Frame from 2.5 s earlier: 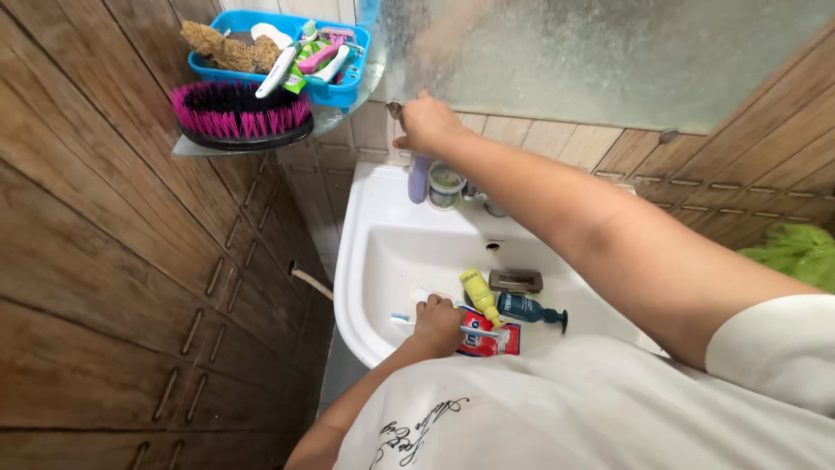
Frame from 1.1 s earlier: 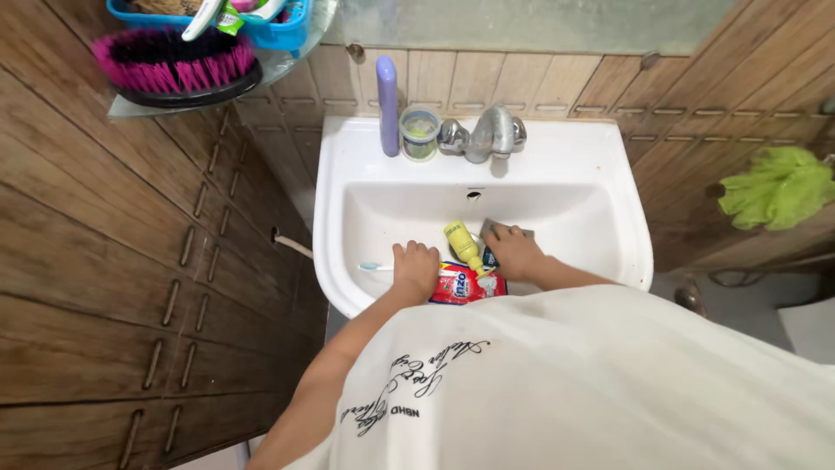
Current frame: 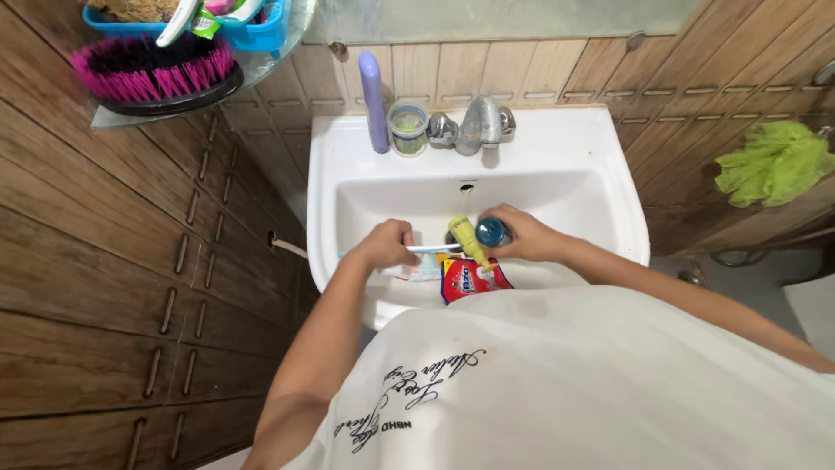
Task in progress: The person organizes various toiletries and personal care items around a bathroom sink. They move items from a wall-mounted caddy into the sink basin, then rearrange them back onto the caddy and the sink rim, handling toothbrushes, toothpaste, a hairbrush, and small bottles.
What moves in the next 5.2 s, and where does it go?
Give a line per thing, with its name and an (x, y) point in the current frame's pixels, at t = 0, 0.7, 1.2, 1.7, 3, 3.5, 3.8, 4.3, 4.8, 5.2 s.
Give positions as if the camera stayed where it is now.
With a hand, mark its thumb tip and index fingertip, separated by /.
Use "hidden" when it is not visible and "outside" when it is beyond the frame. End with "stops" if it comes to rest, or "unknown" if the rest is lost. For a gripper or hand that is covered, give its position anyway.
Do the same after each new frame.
dark teal pump bottle: (492, 232) (472, 174) (385, 50) (317, 79) (336, 138) (337, 139) (343, 142) (338, 139) (341, 135) (345, 116)
blue and white toothbrush: (407, 249) (399, 234) (400, 235) (397, 245) (387, 241) (381, 237) (379, 234) (378, 223) (374, 195) (374, 160)
white and orange toothpaste tube: (424, 266) (425, 250) (432, 246) (429, 252) (420, 244) (415, 241) (413, 238) (412, 229) (409, 210) (404, 189)
left hand: (413, 265)/(404, 251) (406, 249)/(390, 236) (407, 249)/(393, 239) (408, 255)/(395, 245) (400, 247)/(387, 240) (396, 244)/(382, 237) (394, 243)/(380, 235) (393, 235)/(380, 221) (386, 213)/(378, 194) (378, 182)/(377, 160)
right hand: (490, 256)/(481, 225) (460, 154)/(458, 167) (393, 62)/(380, 63) (344, 83)/(328, 57) (337, 98)/(335, 97) (335, 99)/(331, 99) (329, 126)/(325, 112) (349, 126)/(319, 120) (341, 118)/(337, 114) (352, 105)/(338, 111)

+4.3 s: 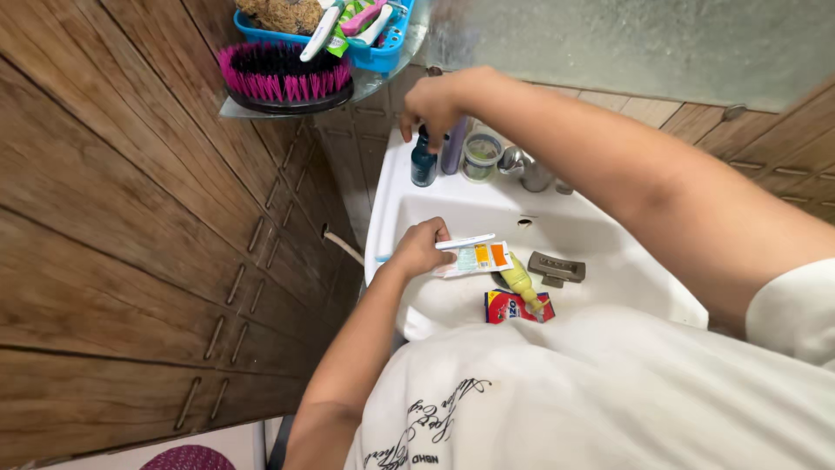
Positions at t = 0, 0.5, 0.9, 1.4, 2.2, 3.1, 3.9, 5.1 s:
dark teal pump bottle: (423, 161) (424, 156) (432, 139) (425, 144) stops
blue and white toothbrush: (440, 245) (440, 217) (448, 184) (414, 178) (405, 171) (415, 181) (458, 125) outside
white and orange toothpaste tube: (472, 258) (471, 238) (470, 217) (451, 206) (446, 194) (461, 205) (494, 197) (458, 177)
left hand: (452, 260)/(442, 244) (448, 237)/(444, 217) (447, 206)/(450, 184) (424, 201)/(423, 181) (418, 193)/(414, 171) (429, 205)/(429, 187) (459, 191)/(464, 147) (426, 163)/(419, 122)
right hand: (436, 150)/(408, 139) (428, 140)/(423, 135) (441, 129)/(425, 132) (434, 137)/(407, 124) (444, 147)/(407, 126) (414, 144)/(410, 122) (496, 114)/(493, 105) outside

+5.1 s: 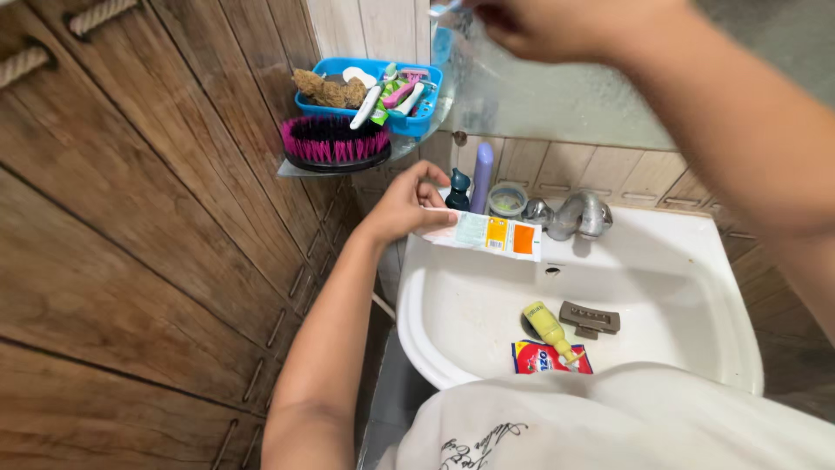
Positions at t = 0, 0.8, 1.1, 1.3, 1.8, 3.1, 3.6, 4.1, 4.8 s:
blue and white toothbrush: (446, 8) (353, 121) (348, 121) (343, 127) (347, 119) (359, 100) stops
white and orange toothpaste tube: (483, 232) (478, 249) (483, 252) (482, 254) (485, 247) (539, 96) (535, 155) (457, 110) (443, 122)
left hand: (453, 220)/(446, 186) (449, 237)/(441, 208) (452, 240)/(443, 210) (451, 241)/(442, 212) (453, 235)/(445, 206) (479, 99)/(461, 76) (531, 194)/(527, 172) (428, 183)/(424, 162) (426, 146)/(414, 151)
right hand: (489, 31)/(488, 21) (377, 120)/(366, 100) (359, 110)/(350, 98) (348, 129)/(347, 107) (330, 160)/(350, 108) (552, 118)/(533, 87) (530, 121)/(526, 98) (485, 63)/(474, 63) (442, 75)/(436, 67)

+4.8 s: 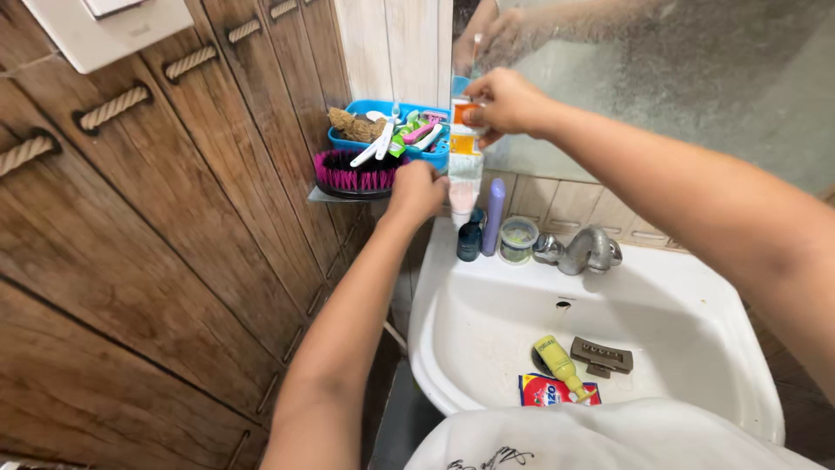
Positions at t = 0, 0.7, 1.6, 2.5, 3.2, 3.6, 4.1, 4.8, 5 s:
white and orange toothpaste tube: (465, 159) (461, 171) (461, 197) (471, 196) stops
yellow pump bottle: (558, 363) (558, 363) (558, 363) (558, 363) (556, 364) (562, 365) (515, 294) (441, 238) (448, 239)
left hand: (448, 179)/(437, 184) (454, 195)/(448, 192) (459, 223)/(456, 211) (475, 261)/(466, 251) (511, 347)/(518, 333) (522, 359)/(523, 319) (525, 322)/(513, 292) (458, 257)/(433, 238) (462, 260)/(440, 238)
right hand: (465, 118)/(461, 111) (462, 149)/(455, 147) (465, 183)/(464, 177) (527, 368)/(509, 350) (564, 390)/(554, 345) (559, 357)/(564, 349) (521, 312)/(511, 268) (530, 288)/(522, 265) (528, 292)/(520, 269)

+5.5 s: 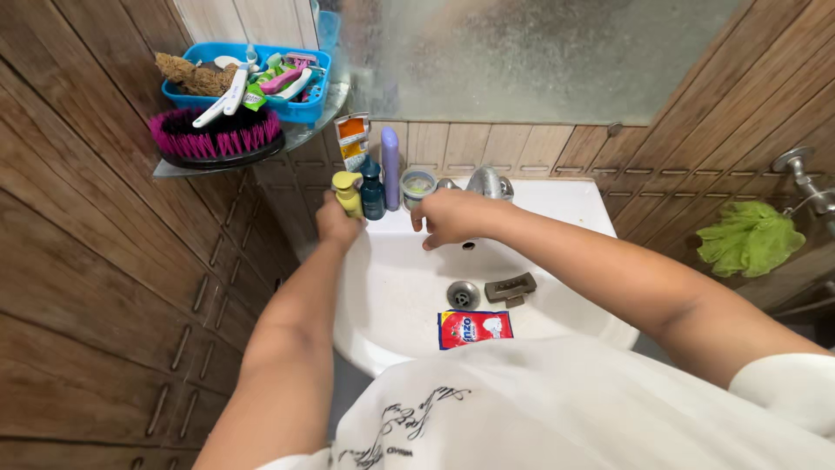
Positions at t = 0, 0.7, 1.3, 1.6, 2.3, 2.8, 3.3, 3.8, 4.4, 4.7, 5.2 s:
red detergent sachet: (475, 329) (475, 329) (475, 329) (475, 329) (475, 329) (466, 324) (469, 329) (503, 268) (511, 210) (533, 191) (530, 165)
left hand: (363, 217)/(338, 197) (367, 211)/(336, 196) (360, 205)/(339, 191) (364, 207)/(337, 192) (384, 240)/(355, 224) (446, 334)/(442, 300) (445, 345)/(449, 315) (466, 282)/(477, 256) (489, 220)/(484, 216) (489, 229)/(475, 223) (475, 220)/(457, 217)
right hand: (430, 250)/(421, 229) (441, 253)/(432, 232) (444, 263)/(436, 244) (445, 267)/(437, 248) (469, 308)/(451, 277) (468, 341)/(459, 313) (480, 341)/(479, 326) (505, 261)/(501, 263) (541, 213)/(527, 204) (564, 190)/(559, 186) (554, 172)/(553, 166)

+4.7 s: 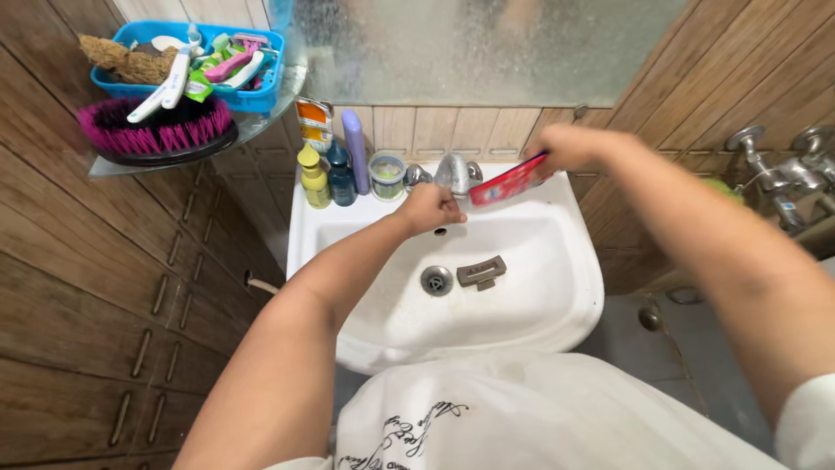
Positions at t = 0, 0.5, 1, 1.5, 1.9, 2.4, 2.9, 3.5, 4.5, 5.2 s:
red detergent sachet: (508, 181) (505, 153) (476, 155) (480, 160) (482, 162) (488, 164) (488, 164) (488, 164) (488, 164) hidden
brown hair claw clip: (481, 272) (481, 272) (481, 272) (481, 272) (481, 272) (481, 272) (481, 272) (485, 291) (431, 124) (186, 8)
left hand: (464, 221)/(450, 215) (449, 211)/(432, 209) (447, 210)/(429, 210) (437, 211)/(422, 211) (436, 214)/(420, 212) (427, 241)/(416, 239) (422, 252)/(412, 250) (420, 264)/(410, 262) (405, 153)/(406, 120) (176, 45)/(139, 2)
right hand: (538, 180)/(533, 175) (529, 160)/(528, 154) (502, 163)/(496, 151) (500, 166)/(506, 147) (508, 173)/(509, 152) (487, 248)/(475, 236) (480, 322)/(452, 305) (493, 306)/(477, 279) (459, 151)/(442, 115) (232, 43)/outside

